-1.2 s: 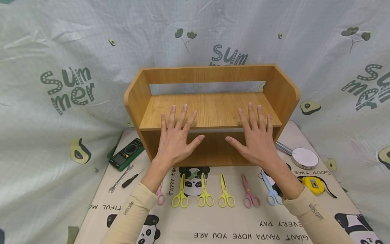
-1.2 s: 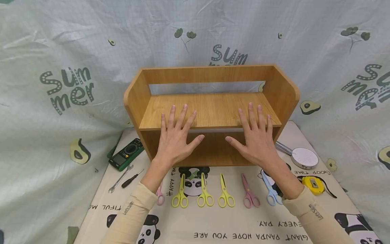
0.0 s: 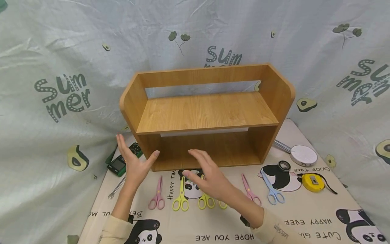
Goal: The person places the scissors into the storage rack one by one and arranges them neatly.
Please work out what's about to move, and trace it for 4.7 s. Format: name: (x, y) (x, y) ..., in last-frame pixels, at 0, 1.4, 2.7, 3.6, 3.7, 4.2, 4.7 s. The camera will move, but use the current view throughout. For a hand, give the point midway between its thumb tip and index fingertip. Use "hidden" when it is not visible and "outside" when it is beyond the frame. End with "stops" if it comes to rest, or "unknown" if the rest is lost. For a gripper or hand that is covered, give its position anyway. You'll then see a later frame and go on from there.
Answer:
left hand: (138, 141) (151, 158) stops
right hand: (184, 162) (157, 206) (160, 203) (155, 200) (155, 198) (155, 196) (158, 194)

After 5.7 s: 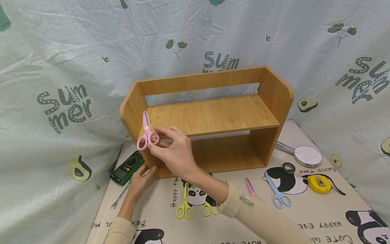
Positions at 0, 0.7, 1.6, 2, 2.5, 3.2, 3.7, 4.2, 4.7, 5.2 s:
pink scissors: (147, 133) (148, 127) stops
right hand: (150, 138) (147, 128) (150, 128) (150, 131) (149, 132) (169, 147) (180, 192) (182, 206) (183, 210) (185, 209)

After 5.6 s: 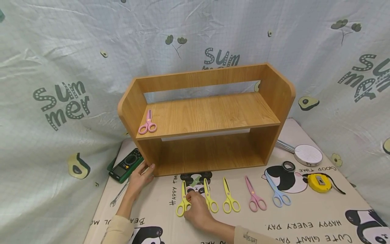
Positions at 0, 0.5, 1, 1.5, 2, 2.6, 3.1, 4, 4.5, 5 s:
yellow scissors: (184, 201) (183, 201) (181, 201) (176, 200) (174, 182) (172, 129) (170, 119) stops
right hand: (185, 208) (184, 207) (181, 207) (178, 206) (176, 187) (172, 135) (169, 123) (171, 126) stops

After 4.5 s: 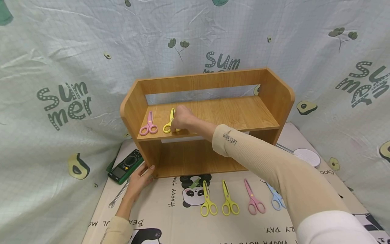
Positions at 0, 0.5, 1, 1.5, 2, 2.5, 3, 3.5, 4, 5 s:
right hand: (173, 128) (173, 128) (173, 129) (172, 121) (184, 142) (200, 171) (205, 195) (208, 205) stops

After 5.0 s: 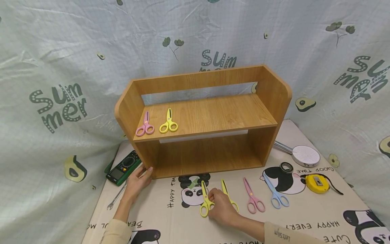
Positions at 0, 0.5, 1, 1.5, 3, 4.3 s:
yellow scissors: (206, 201) (205, 201) (205, 199) (204, 195) (189, 118) (189, 120)
right hand: (208, 207) (208, 207) (207, 205) (205, 202) (189, 123) (191, 124)

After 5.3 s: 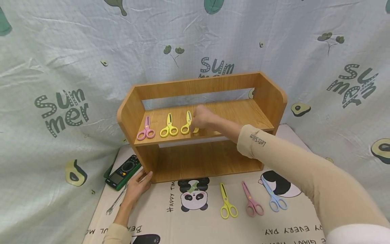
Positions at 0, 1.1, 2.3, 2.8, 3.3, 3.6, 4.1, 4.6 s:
yellow scissors: (227, 203) (227, 203) (227, 203) (227, 203) (227, 203) (228, 202) (228, 200) (227, 191)
right hand: (192, 126) (222, 164) (228, 209) (229, 209) (229, 210) (230, 209) (230, 206) (228, 197)

